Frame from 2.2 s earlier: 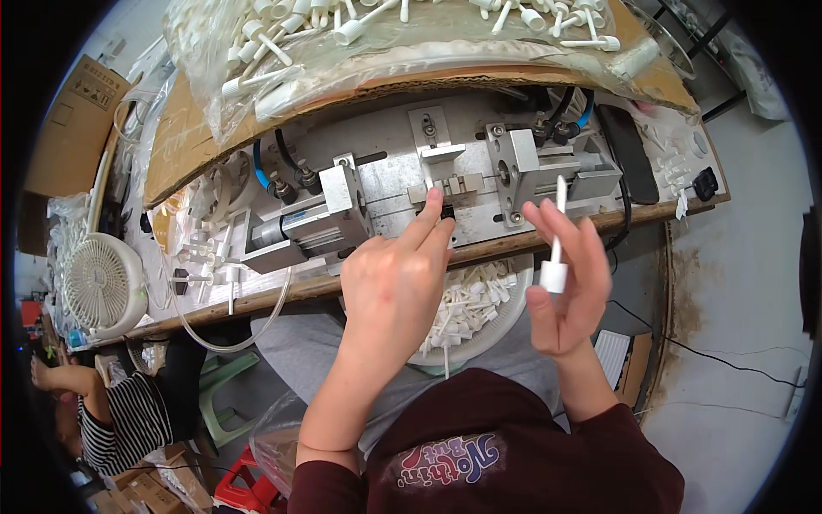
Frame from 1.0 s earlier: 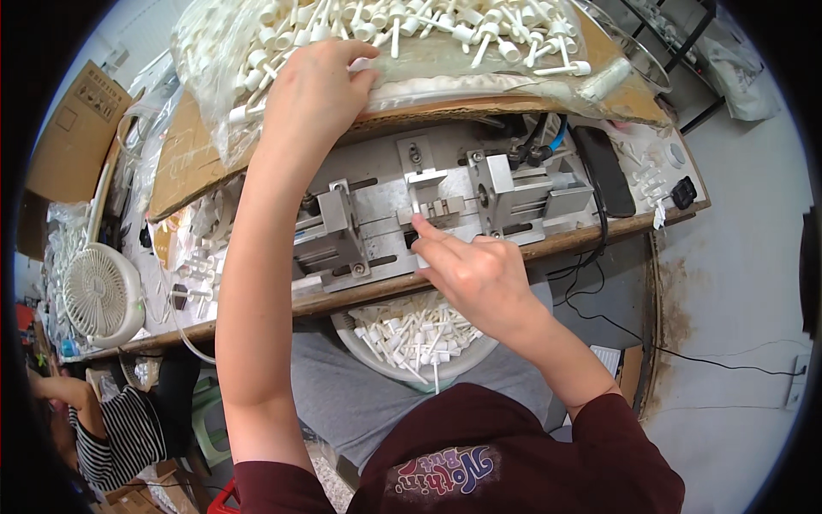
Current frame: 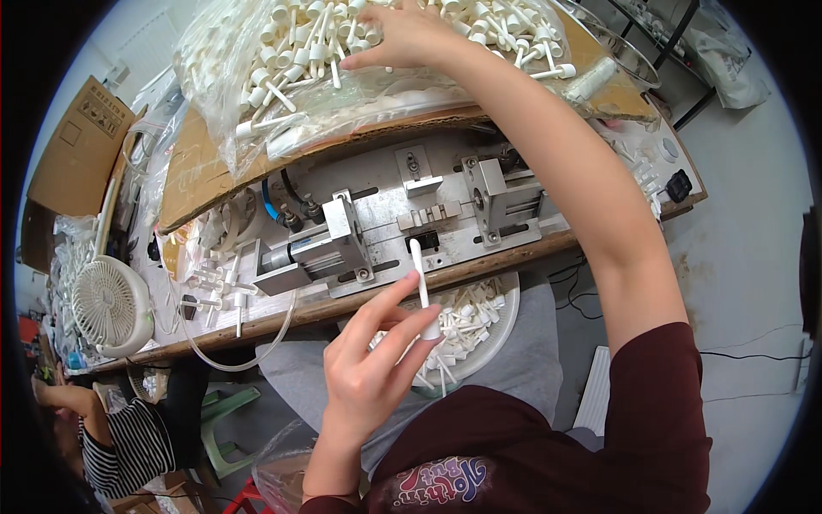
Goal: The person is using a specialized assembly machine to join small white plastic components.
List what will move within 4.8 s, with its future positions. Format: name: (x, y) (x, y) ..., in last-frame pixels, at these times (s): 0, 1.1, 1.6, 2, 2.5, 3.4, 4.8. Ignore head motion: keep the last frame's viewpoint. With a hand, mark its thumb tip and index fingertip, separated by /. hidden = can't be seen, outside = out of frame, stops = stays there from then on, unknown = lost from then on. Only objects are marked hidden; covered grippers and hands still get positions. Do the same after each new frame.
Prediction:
white plastic stem with cap: (424, 293) (422, 238) (423, 223) (418, 229) (418, 224) hidden hidden
bunch of white plastic capped stems: hidden (416, 58) (409, 63) (422, 41) (432, 38) (426, 232) (499, 298)
left hand: (428, 336)/(428, 310) (431, 282)/(431, 260) (431, 272)/(428, 250) (428, 273)/(426, 252) (426, 271)/(426, 252) (435, 272)/(407, 236) (441, 304)/(454, 281)
right hand: (353, 66)/(367, 14) (406, 76)/(382, 58) (403, 78)/(394, 49) (420, 56)/(417, 31) (429, 48)/(423, 31) (441, 248)/(433, 206) (503, 301)/(490, 275)

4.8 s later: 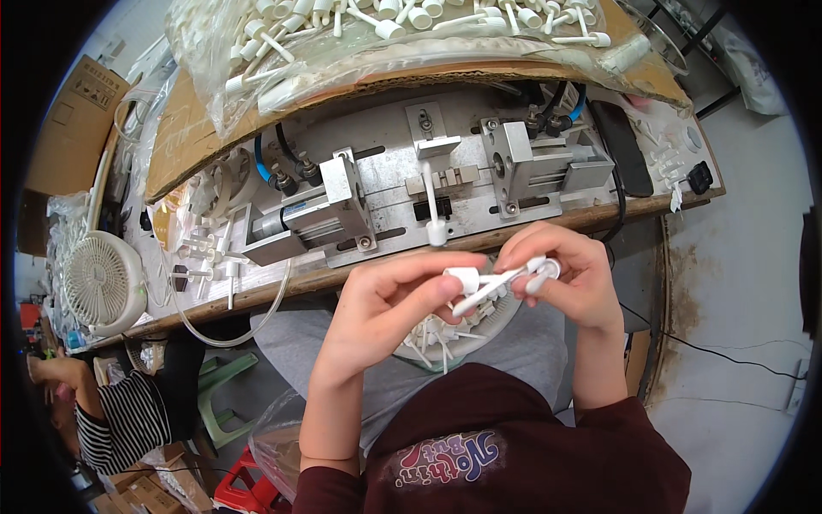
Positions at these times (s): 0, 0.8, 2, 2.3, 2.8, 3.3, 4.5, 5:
bunch of white plastic capped stems: (516, 279) (537, 231) (526, 252) (518, 268) (431, 207) (433, 190) (447, 300) hidden
white plastic stem with cap: (478, 279) (430, 193) hidden hidden hidden hidden hidden hidden
white plastic stem with cap: hidden (514, 211) (428, 192) (433, 201) hidden hidden hidden hidden
bunch of white plastic capped stems: hidden hidden hidden hidden hidden hidden outside (477, 233)
left hand: (452, 283)/(467, 256) (439, 245)/(439, 219) (436, 241)/(436, 219) (489, 318)/(503, 276) (439, 255)/(440, 226) (440, 247)/(439, 221) (454, 331)/(452, 307) (474, 273)/(431, 203)
right hand: (520, 282)/(508, 252) (529, 237)/(528, 228) (528, 247)/(512, 250) (525, 250)/(504, 256) (506, 257)/(493, 244) (528, 123)/(526, 110) outside (461, 234)/(453, 192)

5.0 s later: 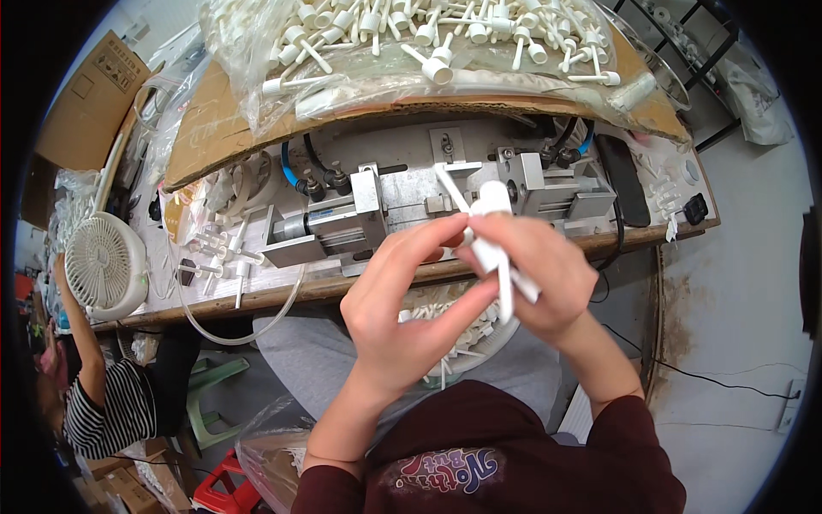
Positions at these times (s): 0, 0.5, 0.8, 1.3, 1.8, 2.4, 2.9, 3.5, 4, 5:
bunch of white plastic capped stems: (496, 251) (534, 248) (535, 281) (536, 304) (536, 299) (523, 277) (520, 282) (523, 287) (542, 293) (452, 206)
white plastic stem with cap: (462, 208) (449, 225) (451, 212) (450, 222) hidden hidden hidden hidden hidden hidden
white plastic stem with cap: hidden hidden (544, 256) (515, 296) (462, 234) (449, 210) (450, 249) hidden hidden hidden
white plastic stem with cap: hidden hidden hidden hidden hidden hidden (508, 290) (450, 208) (451, 212) hidden
left hand: (489, 287)/(458, 220) (453, 269)/(458, 240) (455, 259)/(458, 236) (491, 310)/(506, 283) (463, 285)/(467, 254) (453, 260)/(454, 235) (489, 340)/(504, 304) (457, 257)/(459, 238) (471, 282)/(474, 248) (457, 262)/(458, 236)
right hand: (479, 251)/(479, 212) (529, 248)/(528, 224) (555, 239)/(516, 243) (537, 241)/(517, 282) (538, 240)/(502, 233) (537, 273)/(530, 252) (512, 280)/(503, 281) (538, 289)/(523, 269) (546, 280)/(545, 271) (505, 337)/(492, 321)

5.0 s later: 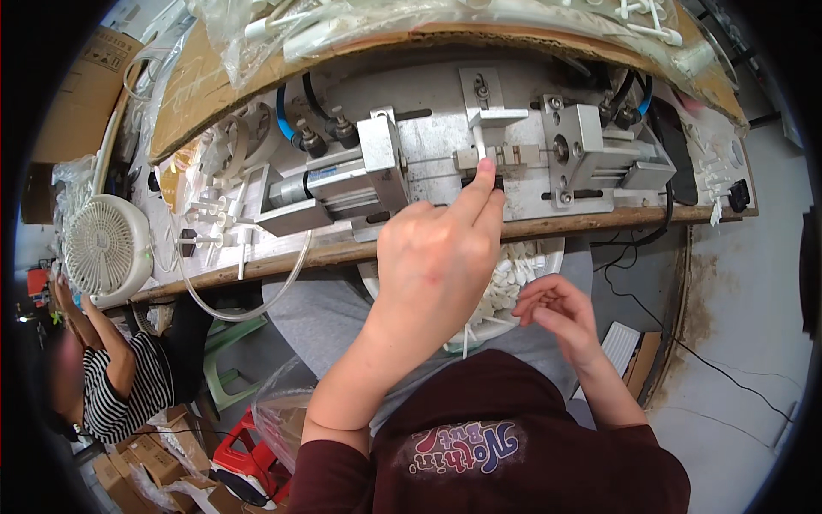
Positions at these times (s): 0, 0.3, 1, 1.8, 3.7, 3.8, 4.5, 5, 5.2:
round white basin of plastic parts: (473, 289) (473, 289) (469, 271) (465, 263) (484, 289) stops
white plastic stem with cap: outside outside outside outside outside outside outside outside (468, 58)
left hand: (488, 228)/(491, 198) (456, 264)/(458, 243) (374, 262)/(362, 239) (374, 270)/(368, 260) (499, 299)/(543, 278) (498, 294)/(542, 273) (506, 53)/outside (496, 38)/outside (495, 128)/(483, 70)
right hand: (537, 314)/(522, 292) (508, 334)/(490, 315) (453, 287)/(435, 274) (474, 325)/(470, 321) unknown

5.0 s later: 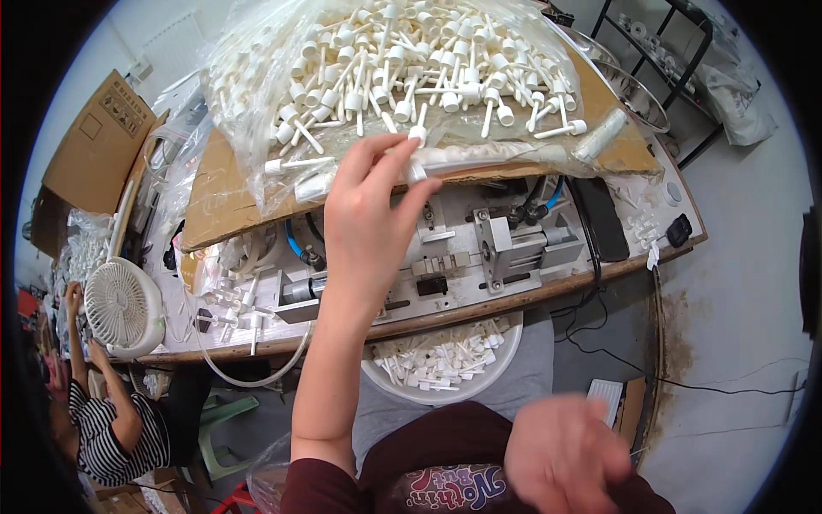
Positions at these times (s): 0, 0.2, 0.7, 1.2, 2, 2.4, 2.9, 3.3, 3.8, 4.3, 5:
white plastic stem with cap: (405, 152) (413, 208) (441, 287) (438, 270) (437, 269) (443, 297) hidden hidden hidden hidden hidden
bunch of white plastic capped stems: hidden hidden (459, 89) (457, 119) (455, 119) (455, 117) (478, 91) (479, 302) (509, 294) (543, 305) (517, 313)
white plastic stem with cap: hidden hidden hidden hidden hidden hidden hidden (434, 271) (433, 289) (438, 267) (434, 271)
left hand: (436, 180)/(423, 148) (433, 248)/(421, 216) (445, 325)/(444, 301) (446, 312)/(446, 289) (446, 312)/(446, 291) (455, 340)/(453, 318) (487, 380)/(487, 342) (453, 314)/(451, 275) (443, 321)/(439, 296) (449, 310)/(446, 289) (453, 323)/(447, 296)
right hand: (563, 490)/(604, 497) (546, 235)/(551, 199) (445, 106)/(457, 82) (451, 112)/(445, 101) (454, 135)/(458, 105) (447, 132)/(462, 100) (467, 103)/(476, 83) (464, 315)/(459, 278) (498, 293)/(483, 277) (532, 299)/(530, 280) (499, 322)/(515, 297)

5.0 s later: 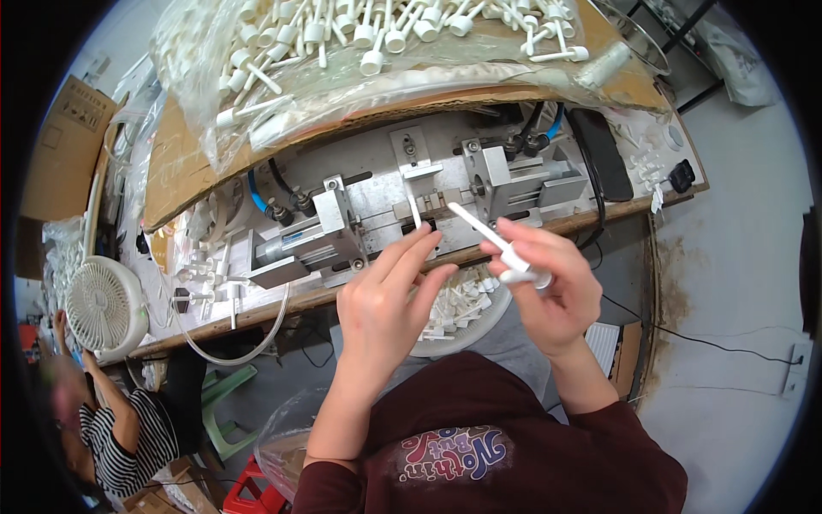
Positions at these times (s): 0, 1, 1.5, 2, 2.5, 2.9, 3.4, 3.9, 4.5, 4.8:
bunch of white plastic capped stems: (516, 261) (509, 284) (520, 272) (499, 272) (420, 228) (419, 215) (430, 233) hidden hidden hidden
white plastic stem with cap: (493, 239) (420, 237) (418, 215) (416, 227) hidden hidden hidden hidden hidden hidden
bunch of white plastic capped stems: hidden hidden hidden hidden hidden hidden (384, 43) (400, 39) (396, 238) (392, 261)
white plastic stem with cap: hidden hidden hidden hidden hidden hidden hidden hidden (403, 237) (400, 262)
left hand: (442, 274)/(433, 244) (423, 277)/(427, 249) (428, 263)/(428, 240) (463, 323)/(471, 283) (435, 272)/(425, 247) (435, 261)/(428, 239) (447, 282)/(437, 257) (463, 347)/(461, 304) (349, 240)/(421, 209) (375, 255)/(424, 251)
right hand: (495, 271)/(513, 242) (479, 274)/(473, 253) (513, 275)/(490, 257) (490, 278)/(481, 261) (486, 271)/(475, 260) (478, 271)/(468, 260) (374, 55)/(386, 14) (392, 48)/(383, 28) (406, 285)/(386, 255) (418, 300)/(408, 268)

